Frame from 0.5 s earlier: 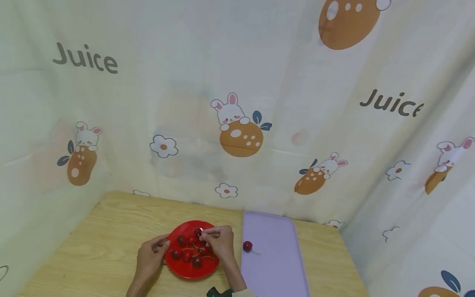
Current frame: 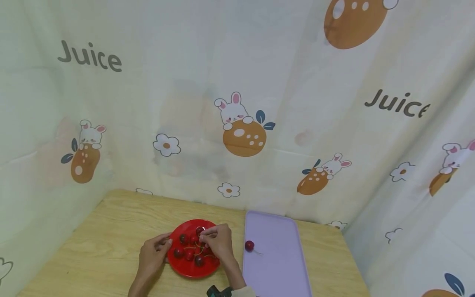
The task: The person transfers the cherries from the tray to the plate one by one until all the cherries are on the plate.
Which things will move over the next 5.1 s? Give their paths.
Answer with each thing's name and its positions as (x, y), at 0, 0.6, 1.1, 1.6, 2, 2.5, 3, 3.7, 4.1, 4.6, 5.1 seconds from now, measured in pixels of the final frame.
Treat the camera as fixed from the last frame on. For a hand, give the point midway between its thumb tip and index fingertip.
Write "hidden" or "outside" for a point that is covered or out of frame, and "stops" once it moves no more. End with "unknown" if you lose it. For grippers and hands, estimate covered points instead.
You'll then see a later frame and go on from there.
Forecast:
right hand: (210, 233) (212, 230) (240, 227) (262, 230) (270, 235) (271, 244) (269, 248) (268, 245) (268, 241) (269, 237) (261, 235)

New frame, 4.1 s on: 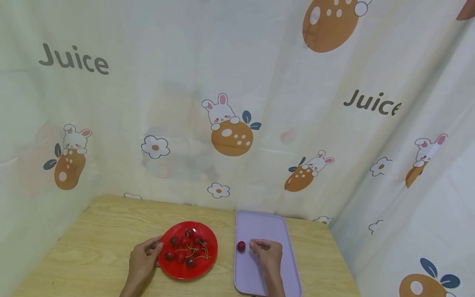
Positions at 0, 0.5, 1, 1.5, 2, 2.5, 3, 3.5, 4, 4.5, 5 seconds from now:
dark red cherry with stem: (241, 246) (239, 241) (232, 240) (224, 239) (213, 238) (206, 237) (200, 235) (192, 232) (184, 231) (181, 231) (179, 231)
right hand: (258, 238) (259, 234) (252, 233) (245, 232) (235, 231) (228, 231) (222, 230) (213, 227) (206, 227) (203, 226) (199, 226)

